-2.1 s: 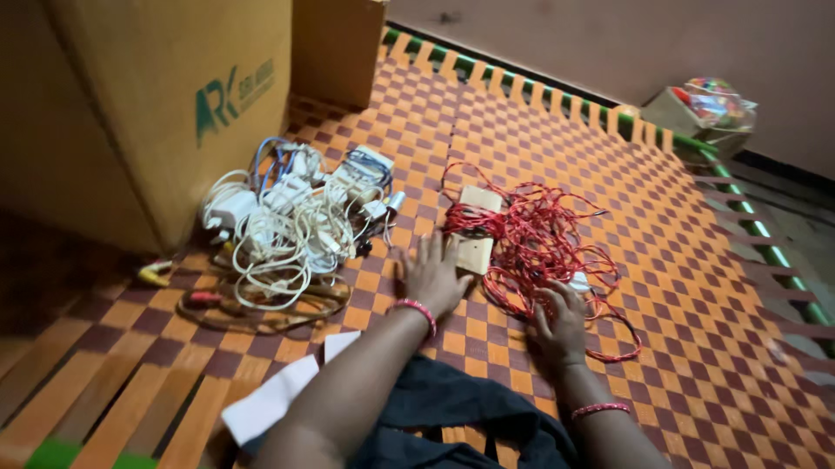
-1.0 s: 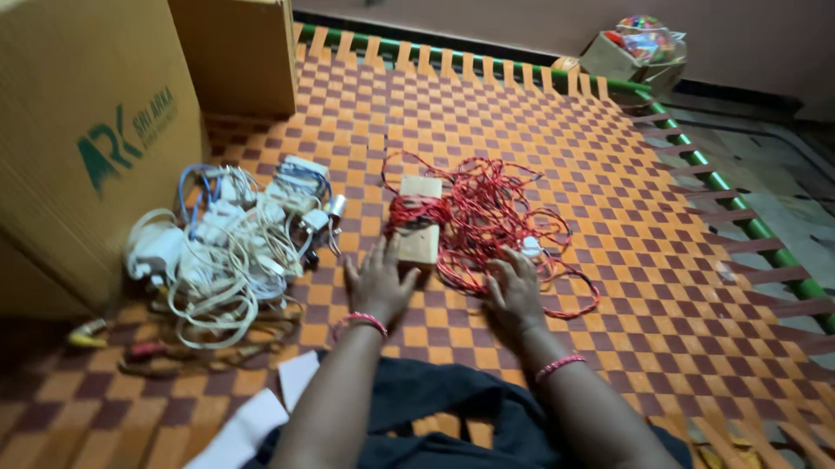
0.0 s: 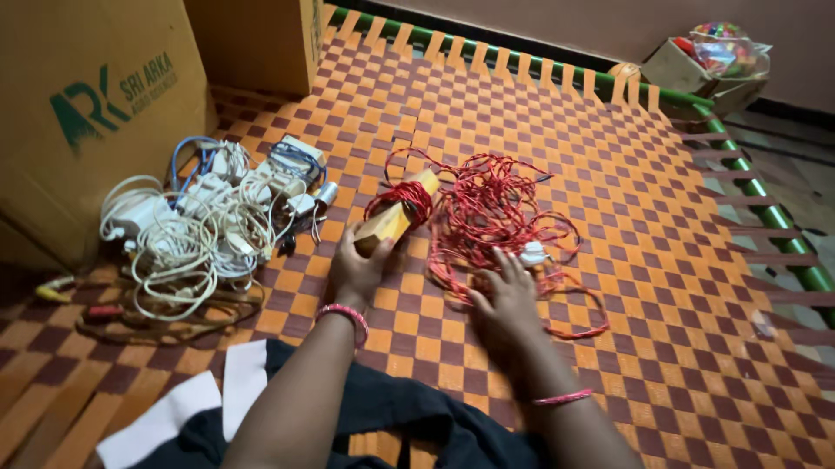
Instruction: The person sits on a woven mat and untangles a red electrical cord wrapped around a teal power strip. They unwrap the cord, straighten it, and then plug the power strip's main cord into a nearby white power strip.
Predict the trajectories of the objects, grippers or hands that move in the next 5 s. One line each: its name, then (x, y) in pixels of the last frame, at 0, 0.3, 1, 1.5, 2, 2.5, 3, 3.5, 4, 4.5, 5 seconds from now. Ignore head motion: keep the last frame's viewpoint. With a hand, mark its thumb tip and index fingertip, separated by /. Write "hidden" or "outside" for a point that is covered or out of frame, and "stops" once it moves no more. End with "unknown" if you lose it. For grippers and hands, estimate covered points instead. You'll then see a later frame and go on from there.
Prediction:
teal power strip: (398, 212) (426, 219) (472, 272) (489, 272) (478, 273) (476, 272) (444, 237) (441, 241) (469, 298) (467, 295) (481, 276)
tangled red cord: (493, 224) (530, 223) (546, 222) (546, 222) (546, 222) (544, 218) (544, 219) (547, 216) (566, 219) (580, 224) (582, 224)
left hand: (391, 240)/(361, 221) (364, 242)/(393, 232) (399, 244)/(435, 255) (426, 284)/(443, 242) (446, 290)/(455, 268) (450, 281)/(453, 268) (410, 247)/(427, 249) (402, 245)/(420, 239) (447, 287)/(454, 278) (446, 284)/(454, 279) (461, 272)/(438, 258)
right hand: (471, 293)/(481, 272) (542, 294)/(550, 278) (542, 259)/(493, 249) (525, 252)/(486, 247) (477, 290)/(479, 258) (562, 248)/(523, 227) (563, 256)/(539, 238) (507, 270)/(506, 256) (563, 258)/(565, 252) (583, 247)/(583, 239) (525, 269)/(507, 254)

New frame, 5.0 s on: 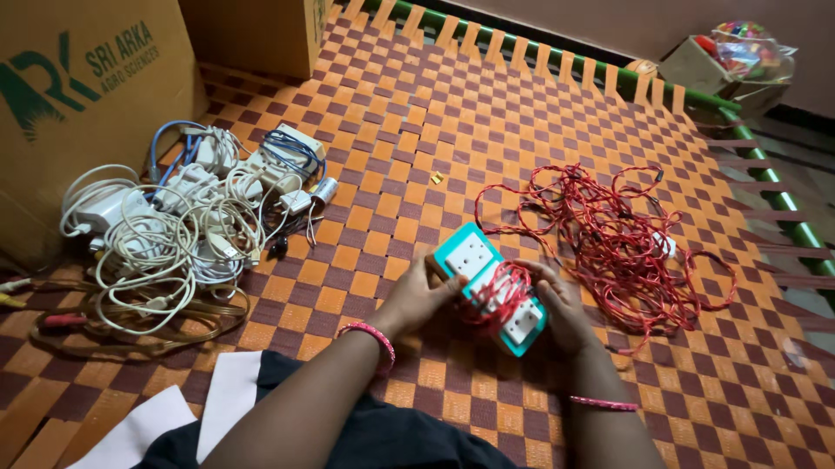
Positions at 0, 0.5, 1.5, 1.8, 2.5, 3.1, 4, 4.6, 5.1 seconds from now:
teal power strip: (489, 289) (473, 283) (481, 276) stops
small yellow scrap: (437, 179) (429, 175) (470, 239) (495, 263) (518, 276) (511, 270) hidden hidden hidden
left hand: (464, 281)/(440, 262) (421, 184)/(430, 172) (471, 245)/(472, 242) (492, 269)/(497, 264) (498, 286)/(500, 274) (508, 274)/(503, 269) (496, 275)/(499, 266) (493, 272)/(494, 269) (505, 365)/(514, 365)
right hand: (534, 281)/(514, 263) (522, 277)/(509, 263) (547, 261)/(539, 249) (518, 276)/(509, 259) (524, 285)/(534, 283) (528, 275)/(530, 262) (507, 276)/(510, 265) (504, 278)/(506, 266) (565, 254)/(560, 247)

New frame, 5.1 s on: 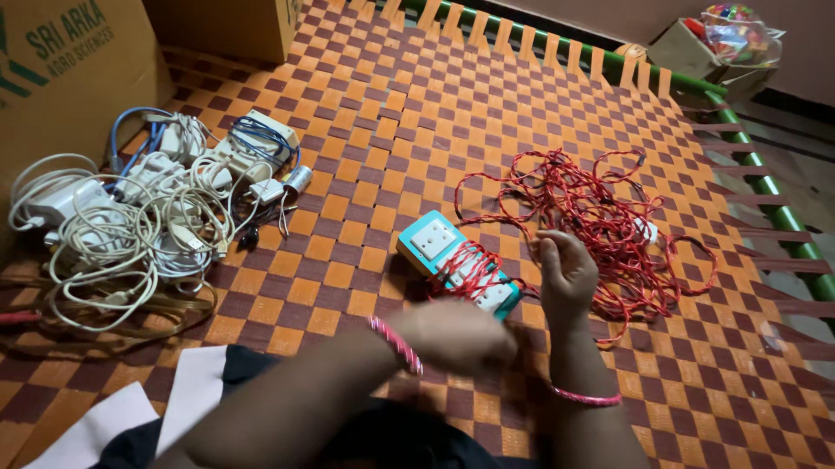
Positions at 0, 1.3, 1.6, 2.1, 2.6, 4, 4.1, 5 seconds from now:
teal power strip: (459, 267) (468, 265) (487, 241) (498, 249) (443, 201) (454, 211) (458, 215) (456, 241)
left hand: (485, 356)/(495, 356) (442, 247)/(418, 219) (429, 228)/(441, 218) (451, 267)/(472, 262) (402, 223)/(429, 222) (412, 231)/(435, 226) (415, 235)/(438, 228) (458, 265)/(476, 255)
right hand: (547, 244)/(543, 237) (501, 317)/(500, 249) (533, 292)/(538, 232) (565, 265)/(562, 237) (555, 264)/(545, 262) (531, 262)/(505, 262) (534, 250)/(500, 245) (515, 246)/(526, 219)

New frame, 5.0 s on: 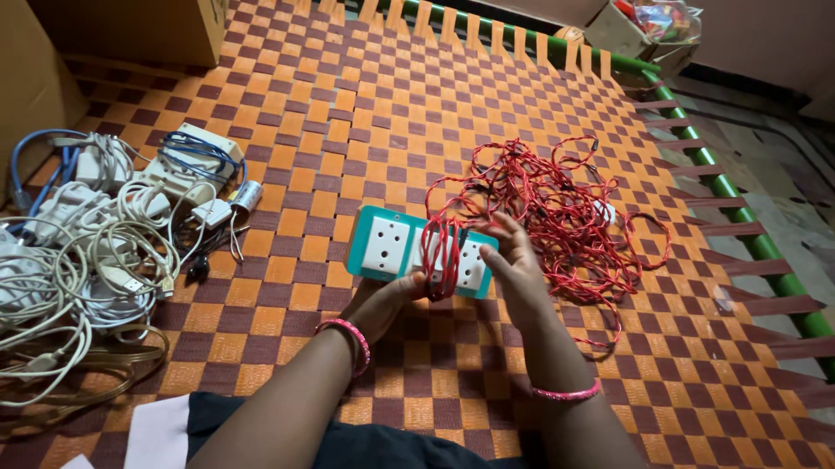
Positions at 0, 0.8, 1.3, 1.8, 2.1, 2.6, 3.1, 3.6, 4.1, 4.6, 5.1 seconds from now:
teal power strip: (421, 253) (429, 261) (376, 223) (387, 232) (404, 240) (398, 234) (400, 232) (394, 230) (376, 224) (399, 236) (430, 256)
tangled red cord: (553, 219) (553, 216) (549, 216) (547, 212) (547, 209) (550, 208) (540, 204) (552, 213) (554, 217) stops
left hand: (426, 275)/(443, 260) (438, 290)/(441, 262) (360, 232)/(385, 233) (370, 238)/(389, 229) (397, 249)/(412, 238) (392, 246)/(403, 238) (398, 248)/(417, 240) (387, 241)/(409, 242) (365, 234)/(383, 232) (380, 241)/(399, 229) (409, 256)/(431, 257)
right hand: (482, 245)/(490, 214) (463, 264)/(473, 233) (459, 273)/(467, 258) (552, 229)/(559, 220) (618, 231)/(623, 223) (616, 242)/(626, 230) (607, 220)/(660, 197) (433, 296)/(439, 289) (480, 267)/(464, 259) (472, 259)/(462, 245) (484, 320)/(450, 266)

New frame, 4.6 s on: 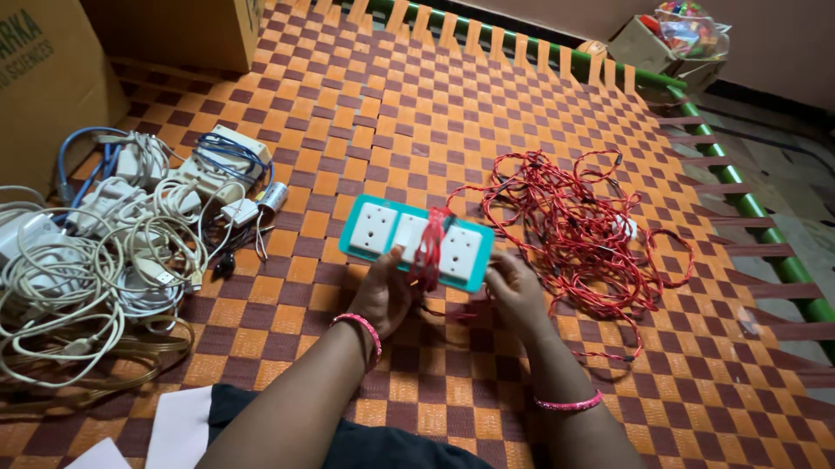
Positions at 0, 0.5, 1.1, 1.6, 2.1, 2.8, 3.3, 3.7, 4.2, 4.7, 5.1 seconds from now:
teal power strip: (416, 244) (446, 264) (460, 265) (465, 247) (454, 259) (464, 297) (447, 285) (437, 257) (367, 212) (370, 220) (396, 241)
left hand: (398, 247)/(416, 237) (425, 263)/(446, 265) (396, 255)/(390, 256) (433, 276)/(434, 260) (419, 267)/(452, 256) (431, 281)/(461, 274) (417, 262)/(449, 264) (430, 266)/(438, 258) (350, 223)/(369, 217) (334, 224)/(365, 208) (385, 244)/(398, 230)
right hand: (486, 269)/(477, 254) (498, 328)/(466, 274) (532, 285)/(487, 252) (535, 271)/(499, 246) (534, 263)/(491, 247) (494, 270)/(459, 266) (510, 290)/(466, 286) (552, 270)/(542, 273) (493, 331)/(482, 325) (545, 256)/(545, 246) (553, 263)/(556, 247)

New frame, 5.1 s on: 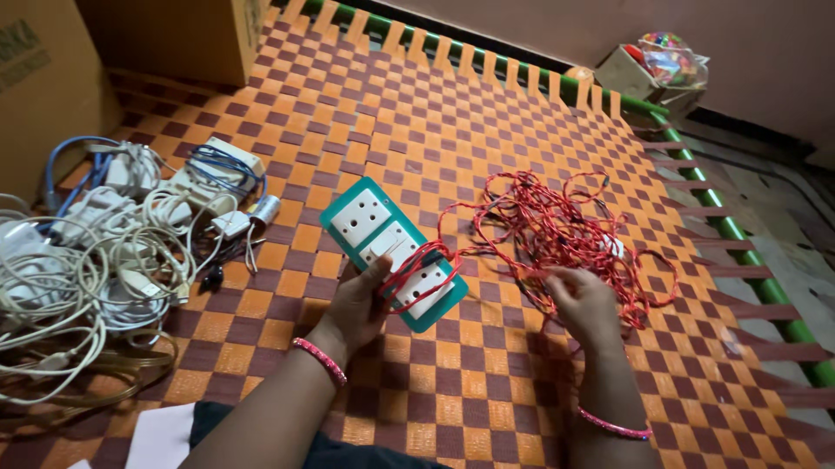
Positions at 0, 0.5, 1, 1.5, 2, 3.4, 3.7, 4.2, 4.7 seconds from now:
teal power strip: (394, 254) (420, 274) (426, 283) (418, 273) (358, 238) (302, 224) (300, 223) (317, 225) (361, 239)
tangled red cord: (561, 248) (566, 250) (566, 250) (563, 251) (565, 262) (566, 246) (566, 250) (556, 245) (557, 265)
left hand: (384, 258)/(396, 243) (414, 272)/(418, 254) (424, 282)/(430, 260) (425, 282)/(416, 256) (358, 239)/(338, 222) (301, 222)/(296, 216) (301, 221)/(291, 214) (315, 228)/(298, 218) (357, 244)/(344, 224)
right hand: (548, 279)/(551, 263) (465, 324)/(463, 266) (456, 336)/(450, 294) (519, 288)/(523, 282) (477, 366)/(462, 358) (694, 273)/(697, 280) (635, 284)/(643, 285) (537, 273)/(534, 258) (413, 345)/(404, 321)

